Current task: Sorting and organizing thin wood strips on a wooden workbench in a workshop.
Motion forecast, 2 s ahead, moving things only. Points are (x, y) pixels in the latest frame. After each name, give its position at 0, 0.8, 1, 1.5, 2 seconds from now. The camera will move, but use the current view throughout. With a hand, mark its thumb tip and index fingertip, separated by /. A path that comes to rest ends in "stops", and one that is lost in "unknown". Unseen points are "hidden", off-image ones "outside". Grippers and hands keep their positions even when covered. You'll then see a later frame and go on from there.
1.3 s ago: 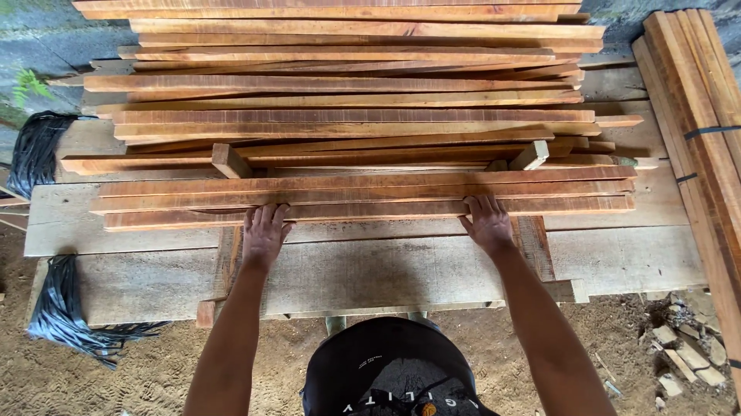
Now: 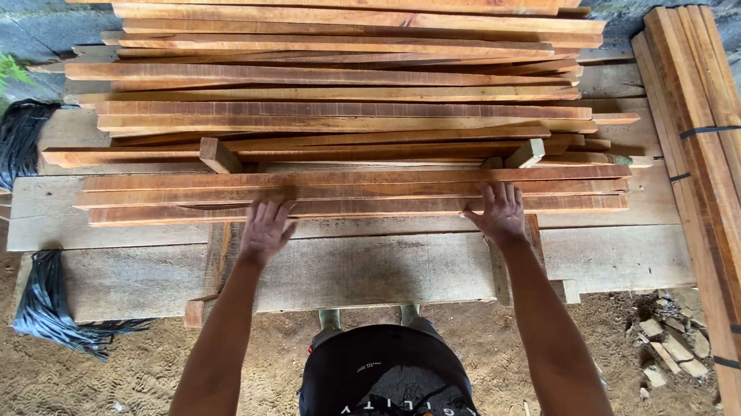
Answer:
left hand: (293, 220)/(291, 199) (296, 223)/(309, 168) (263, 226)/(276, 173) (276, 225)/(271, 175) (320, 224)/(305, 175)
right hand: (465, 211)/(476, 185) (446, 220)/(436, 167) (457, 224)/(443, 170) (448, 222)/(442, 168) (421, 224)/(427, 171)

